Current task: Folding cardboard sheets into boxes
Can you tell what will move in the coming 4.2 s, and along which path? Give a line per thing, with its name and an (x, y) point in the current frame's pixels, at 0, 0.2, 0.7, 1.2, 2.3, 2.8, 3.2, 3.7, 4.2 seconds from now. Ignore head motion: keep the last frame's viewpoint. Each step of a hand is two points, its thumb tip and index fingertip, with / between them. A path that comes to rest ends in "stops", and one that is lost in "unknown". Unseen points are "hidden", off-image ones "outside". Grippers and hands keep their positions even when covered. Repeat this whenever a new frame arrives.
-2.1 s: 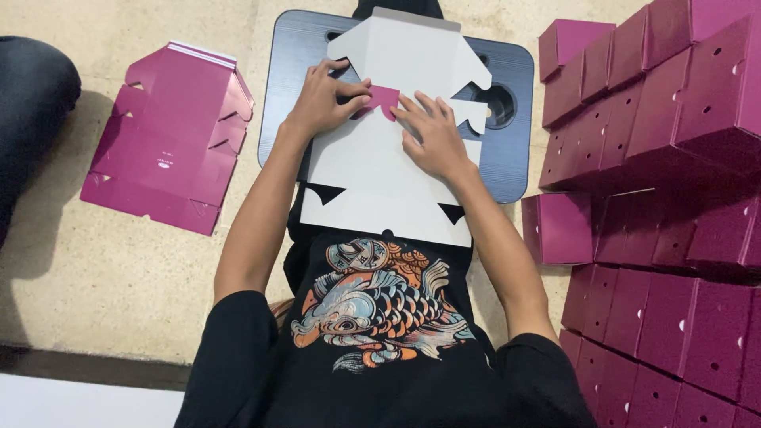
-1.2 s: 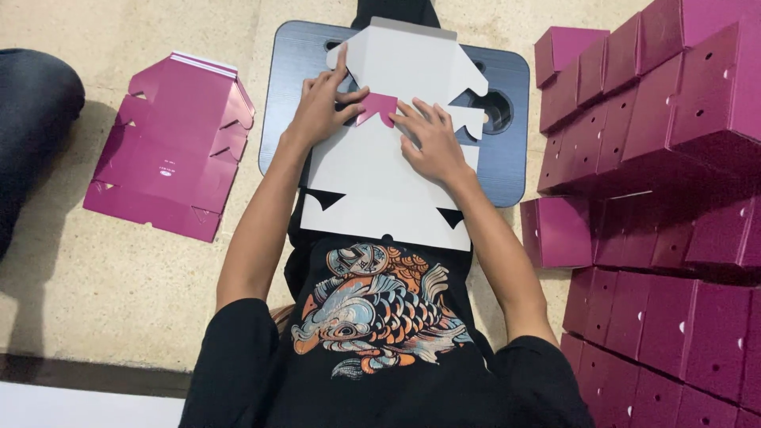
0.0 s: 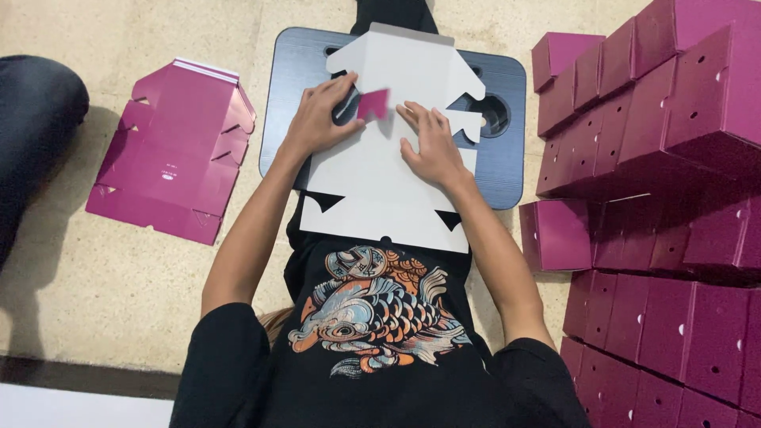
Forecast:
white and magenta die-cut cardboard sheet: (396, 138) (397, 138) (398, 121) (399, 115) (401, 110) (394, 106) (399, 104) stops
left hand: (361, 123)/(354, 73) (350, 115)/(346, 66) (387, 130)/(390, 114) (420, 177)/(432, 147) (430, 165)/(437, 144) (419, 150)/(422, 120) (426, 157)/(427, 118) (425, 155)/(430, 121) (427, 156)/(431, 113)
right hand: (404, 142)/(405, 108) (404, 141)/(402, 108) (413, 118)/(403, 92) (483, 114)/(482, 101) (442, 146)/(446, 123) (427, 154)/(435, 134) (436, 140)/(442, 139) (442, 109)/(479, 78) (442, 107)/(476, 75)

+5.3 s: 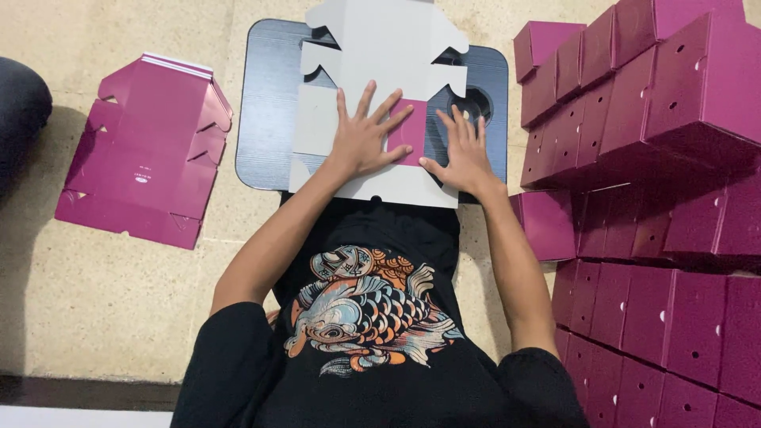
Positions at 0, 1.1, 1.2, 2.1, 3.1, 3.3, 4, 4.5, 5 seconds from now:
left hand: (412, 149)/(413, 107) (412, 147)/(413, 105) (413, 146)/(413, 104) (414, 148)/(412, 104) (408, 132)/(395, 84) (399, 128)/(386, 80) (399, 148)/(403, 97) (371, 124)/(368, 91) (345, 132)/(304, 111)
right hand: (418, 162)/(438, 109) (426, 100)/(466, 77) (426, 102)/(468, 74) (419, 156)/(446, 102) (418, 160)/(460, 111) (422, 159)/(459, 117) (418, 140)/(410, 115) (381, 137)/(403, 101) (382, 135)/(403, 101)

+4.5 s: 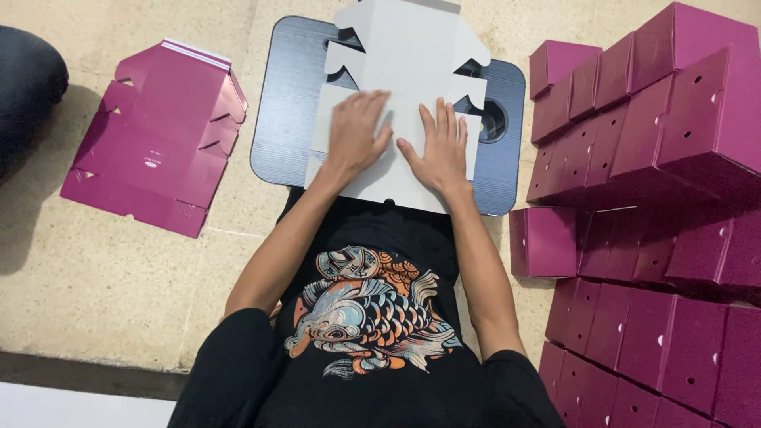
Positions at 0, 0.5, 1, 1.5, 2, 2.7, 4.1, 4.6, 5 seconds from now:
left hand: (387, 127)/(387, 94) (362, 133)/(323, 109) (363, 122)/(333, 83) (364, 147)/(395, 120) (372, 142)/(375, 115) (369, 139)/(375, 111) (365, 136)/(374, 115) (356, 156)/(376, 113) (366, 150)/(376, 113)
right hand: (397, 141)/(421, 107) (397, 138)/(420, 107) (399, 139)/(421, 107) (402, 143)/(409, 109) (385, 163)/(390, 125) (390, 157)/(391, 124) (397, 146)/(393, 123) stops

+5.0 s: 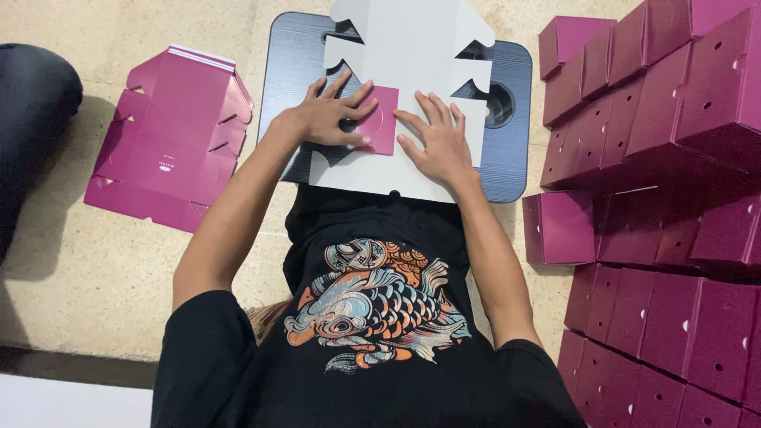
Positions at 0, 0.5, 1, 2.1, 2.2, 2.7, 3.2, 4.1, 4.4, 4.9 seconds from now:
white and magenta die-cut cardboard sheet: (404, 92) (404, 96) (404, 95) (406, 95) (414, 97) (427, 90) (418, 97) (412, 96) stops
left hand: (368, 143)/(377, 105) (364, 149)/(379, 103) (363, 156)/(380, 104) (367, 163)/(369, 144) (365, 163)/(349, 140) (369, 178)/(390, 131) (401, 164)/(411, 128) (394, 180)/(408, 149) stops
right hand: (398, 138)/(395, 114) (399, 138)/(396, 114) (400, 138)/(396, 115) (403, 208)/(403, 161) (408, 205)/(407, 164) (427, 153)/(419, 150) (399, 163)/(417, 122) (411, 180)/(433, 118) (394, 181)/(429, 112) (425, 182)/(467, 120)

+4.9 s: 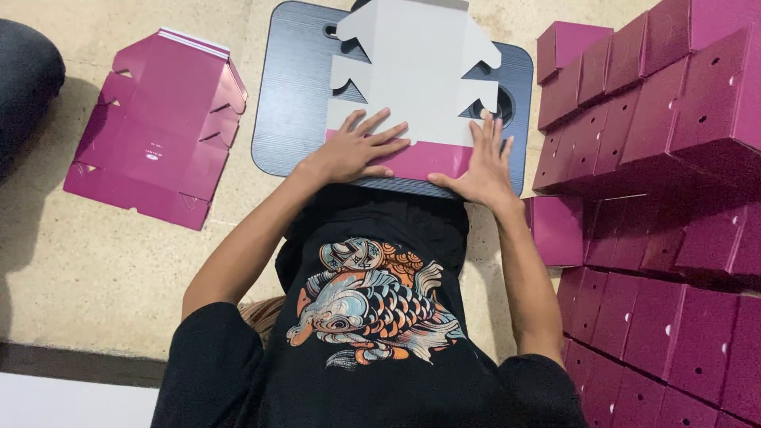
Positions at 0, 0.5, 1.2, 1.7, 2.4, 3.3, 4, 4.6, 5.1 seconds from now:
white and magenta die-cut cardboard sheet: (414, 96) (415, 96) (419, 96) (419, 96) (421, 94) (420, 94) (424, 95) (435, 100) (437, 108)
left hand: (393, 176)/(406, 144) (394, 170)/(405, 144) (384, 168)/(383, 125) (382, 160)/(387, 124) (387, 171)/(387, 124) (376, 172)/(381, 128) (372, 172)/(372, 130) (376, 137)/(362, 101) (363, 186)/(365, 134)
right hand: (424, 182)/(468, 122) (416, 173)/(460, 117) (404, 175)/(436, 118) (409, 171)/(431, 124) (408, 176)/(428, 126) (446, 184)/(442, 127) (460, 185)/(458, 137) (387, 212)/(378, 177) (377, 172)/(379, 126)

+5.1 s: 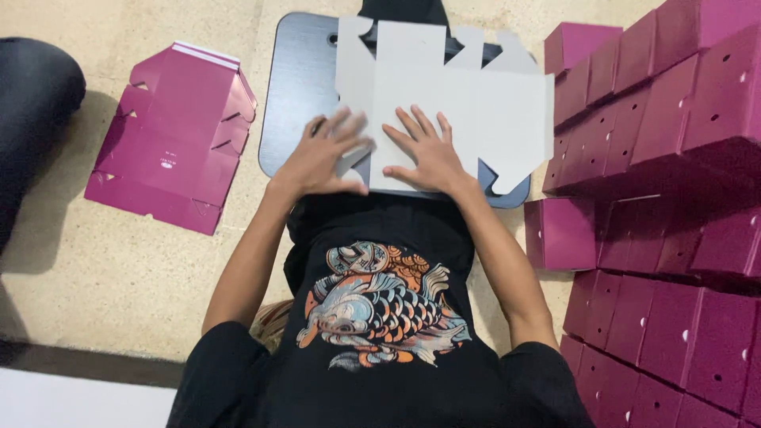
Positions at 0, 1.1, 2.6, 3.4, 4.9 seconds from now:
white and magenta die-cut cardboard sheet: (440, 109) (440, 109) (429, 113) (429, 112) (426, 118)
left hand: (367, 188)/(368, 136) (344, 149)/(344, 128) (341, 149)/(333, 128) (338, 142)/(341, 123) (338, 154)/(344, 122)
right hand: (381, 174)/(382, 128) (378, 171)/(383, 125) (343, 144)/(355, 122) (338, 150)/(350, 111) (340, 150)/(353, 103)

